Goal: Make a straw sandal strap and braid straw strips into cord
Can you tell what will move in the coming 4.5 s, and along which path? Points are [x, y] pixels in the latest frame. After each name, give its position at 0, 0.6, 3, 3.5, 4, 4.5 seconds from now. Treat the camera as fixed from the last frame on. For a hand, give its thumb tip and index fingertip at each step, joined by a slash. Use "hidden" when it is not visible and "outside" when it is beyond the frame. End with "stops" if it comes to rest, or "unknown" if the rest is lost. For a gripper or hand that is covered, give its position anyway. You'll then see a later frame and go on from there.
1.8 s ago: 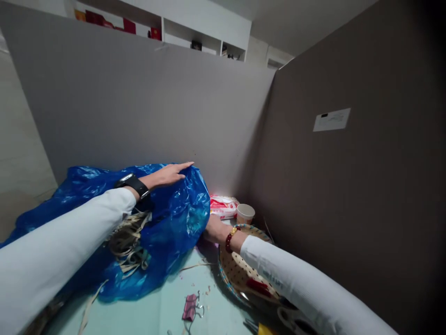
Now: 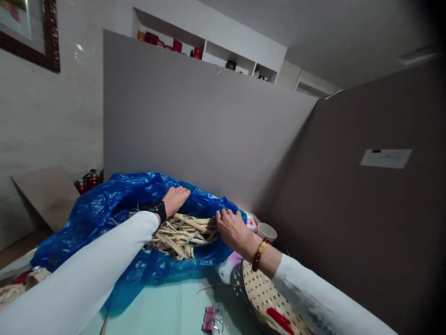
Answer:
blue plastic bag: [143, 228] [155, 229] [143, 222] [144, 225] stops
left hand: [190, 204]/[192, 196] [189, 210]/[193, 202] [190, 244]/[190, 237] [177, 216]/[178, 206] [186, 229]/[190, 219] [181, 234]/[183, 223]
right hand: [214, 229]/[215, 219] [195, 244]/[195, 234] unknown

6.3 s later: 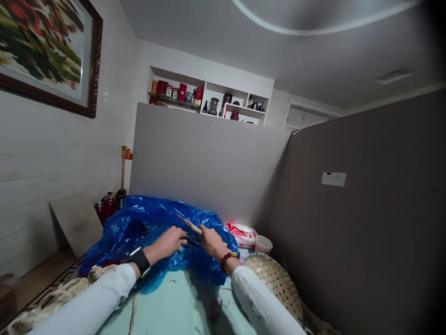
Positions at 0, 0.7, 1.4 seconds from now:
dried corn husk strip: [194, 227] outside outside
right hand: [196, 240]/[198, 234] outside outside

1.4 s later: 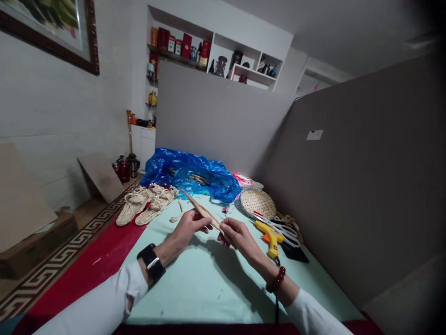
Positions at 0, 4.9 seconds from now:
dried corn husk strip: [206, 215] [191, 191]
left hand: [212, 216]/[213, 215] [197, 186]/[190, 184]
right hand: [219, 222]/[219, 232] [205, 227]/[202, 242]

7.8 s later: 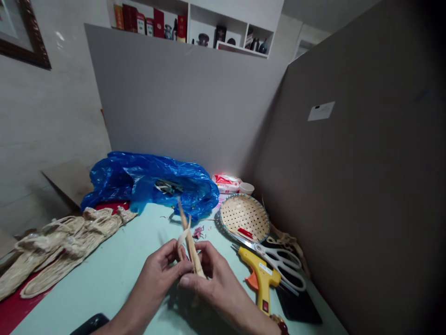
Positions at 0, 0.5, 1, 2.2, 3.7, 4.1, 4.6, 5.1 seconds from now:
dried corn husk strip: [192, 247] [211, 229] [180, 262] [187, 271] [186, 271] [183, 286] [179, 298] [190, 261]
right hand: [182, 280]/[188, 254] [214, 234]/[209, 247] [186, 281]/[189, 305] [206, 258]/[205, 271] [223, 237]/[224, 249] [228, 230]/[224, 239] [216, 248]/[212, 248] [195, 279]/[192, 282]

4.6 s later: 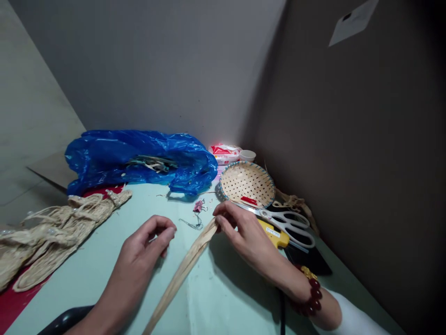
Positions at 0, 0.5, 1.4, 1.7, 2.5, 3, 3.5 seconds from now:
dried corn husk strip: [183, 272] [188, 236] stops
left hand: [177, 227]/[173, 236] [193, 244]/[180, 261] [199, 254]/[187, 273] [202, 249]/[189, 268] [194, 264]/[189, 266] [199, 294]/[184, 320] [187, 256]/[180, 280]
right hand: [217, 220]/[213, 220] [194, 255]/[192, 258] [200, 259]/[201, 273] [204, 242]/[208, 259] unknown

